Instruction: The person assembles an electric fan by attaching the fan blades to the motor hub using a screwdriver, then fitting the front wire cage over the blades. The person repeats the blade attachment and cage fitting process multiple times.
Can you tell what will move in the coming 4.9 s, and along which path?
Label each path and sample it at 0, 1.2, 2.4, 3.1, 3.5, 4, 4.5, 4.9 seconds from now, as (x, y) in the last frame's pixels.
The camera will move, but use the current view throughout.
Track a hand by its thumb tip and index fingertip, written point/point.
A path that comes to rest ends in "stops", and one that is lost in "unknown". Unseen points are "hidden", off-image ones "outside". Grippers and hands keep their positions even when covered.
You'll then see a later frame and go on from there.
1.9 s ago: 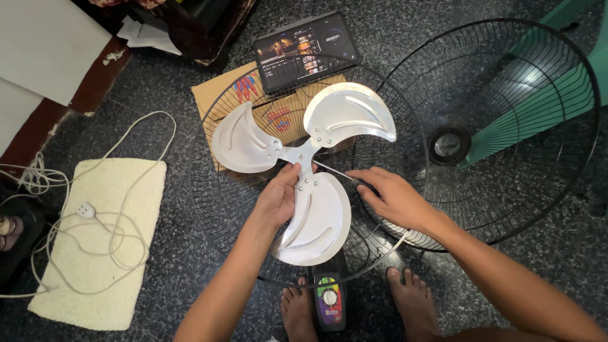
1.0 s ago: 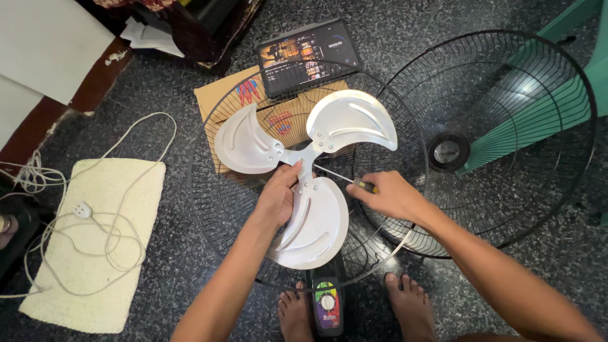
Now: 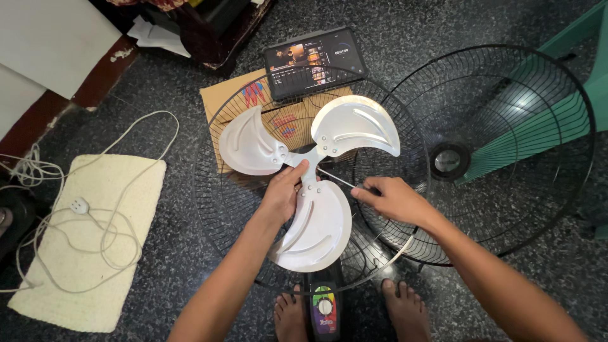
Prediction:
silver three-blade fan propeller: (306, 161) (306, 163) (307, 162) (309, 150) (358, 122) (545, 85) (447, 148) (432, 155)
yellow and black screwdriver: (358, 189) (361, 190) (366, 209) hidden hidden (354, 204) stops
left hand: (304, 163)/(310, 170) (294, 160)/(308, 166) (297, 162)/(309, 163) (298, 155)/(309, 147) (360, 168)/(353, 139) (346, 175)/(348, 165) (324, 172)/(321, 158) (315, 164)/(306, 155)
right hand: (353, 192)/(370, 206) (356, 193)/(367, 200) (367, 220)/(368, 205) (376, 173)/(351, 181) (406, 180)/(402, 162) (566, 160)/(581, 136) (472, 182)/(482, 164) (456, 182)/(467, 165)

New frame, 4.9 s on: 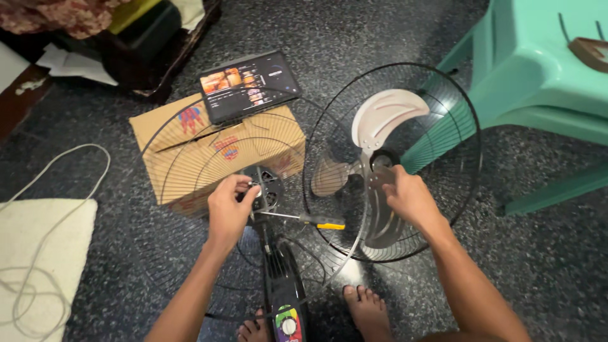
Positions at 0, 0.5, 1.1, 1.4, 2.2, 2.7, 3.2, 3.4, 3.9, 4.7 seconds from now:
silver three-blade fan propeller: (365, 165) (362, 172) (358, 174) (358, 174) (358, 174) (358, 174) (358, 174) (358, 174) (365, 173) (439, 98)
left hand: (257, 187)/(248, 179) (252, 187)/(246, 184) (244, 193)/(232, 170) (249, 199)/(238, 188) (247, 190)/(247, 184) (247, 188)/(247, 181) (252, 190)/(249, 182) (253, 187)/(250, 181) (306, 191)/(305, 170) (351, 214)/(355, 201)
right hand: (386, 187)/(393, 171) (387, 192)/(395, 167) (262, 204)/(248, 184) (249, 192)/(247, 185) (253, 191)/(258, 187) (253, 192)/(256, 188) (314, 169)/(316, 159) (382, 188)/(403, 164) (400, 182)/(406, 179) (517, 163)/(529, 150)

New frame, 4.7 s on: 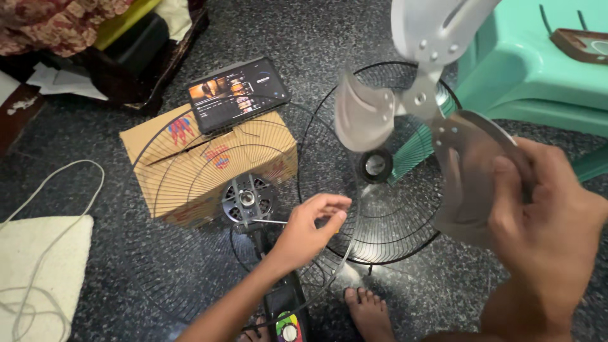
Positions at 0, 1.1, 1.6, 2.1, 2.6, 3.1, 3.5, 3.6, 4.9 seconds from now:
silver three-blade fan propeller: (420, 99) (225, 183) (236, 190) (245, 190) stops
left hand: (343, 216)/(347, 203) (213, 193)/(218, 187) (223, 194)/(231, 192) (233, 193)/(236, 197) (234, 192)/(240, 195) stops
right hand: (497, 159)/(508, 146) (256, 202)/(248, 187) (250, 198)/(249, 195) (255, 195)/(256, 202) (254, 195)/(257, 205) (255, 196)/(253, 196) stops

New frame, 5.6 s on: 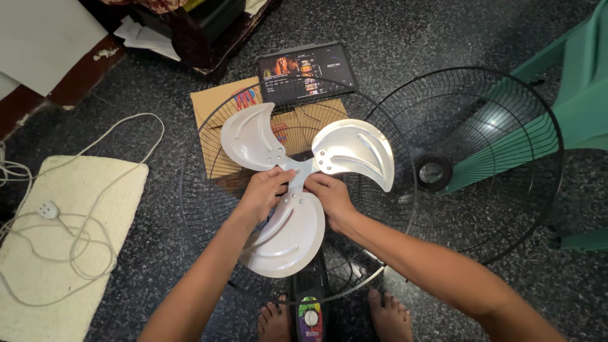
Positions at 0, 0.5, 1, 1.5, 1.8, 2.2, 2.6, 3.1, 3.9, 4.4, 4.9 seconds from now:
yellow and black screwdriver: hidden hidden (358, 212) (346, 210) (346, 210) (344, 212) (346, 210) stops
right hand: (307, 181)/(301, 184) (329, 212)/(326, 200) (359, 223)/(358, 204) (345, 219)/(345, 202) (345, 220)/(346, 202) (345, 216)/(338, 211) (346, 220)/(347, 215) (345, 217)/(345, 209) (340, 216)/(349, 207) stops

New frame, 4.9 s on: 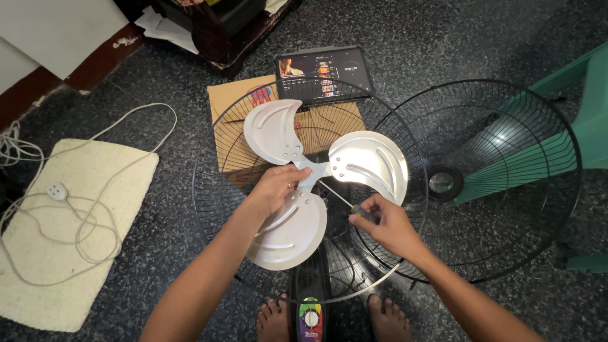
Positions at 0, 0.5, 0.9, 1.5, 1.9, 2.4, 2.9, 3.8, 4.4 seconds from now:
yellow and black screwdriver: (356, 209) (357, 209) (357, 208) (356, 208) (356, 209) (356, 208) (355, 209) (352, 212) (336, 230)
right hand: (351, 216)/(361, 213) (354, 212)/(358, 214) (354, 213)/(357, 212) (354, 217)/(356, 213) (354, 213)/(355, 216) (354, 213)/(356, 210) (352, 212)/(352, 211) (351, 213)/(346, 212) (339, 244)/(338, 229)

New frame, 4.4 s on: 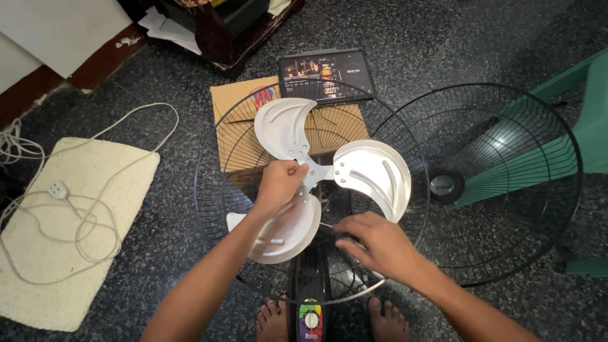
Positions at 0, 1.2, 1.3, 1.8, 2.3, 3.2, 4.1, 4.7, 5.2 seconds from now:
left hand: (307, 166)/(304, 177) (325, 191)/(326, 185) (320, 193)/(317, 190) (318, 182)/(307, 156) (316, 190)/(315, 186) (320, 191)/(308, 185) (319, 185)/(303, 165) (442, 233)/(434, 219) (518, 282)/(515, 229)
right hand: (341, 245)/(340, 230) (377, 199)/(374, 190) (376, 199)/(375, 190) (367, 212)/(364, 204) (365, 215)/(362, 208) (366, 218)/(363, 212) (370, 219)/(373, 189) (556, 196)/(600, 178) (539, 209)/(573, 181)

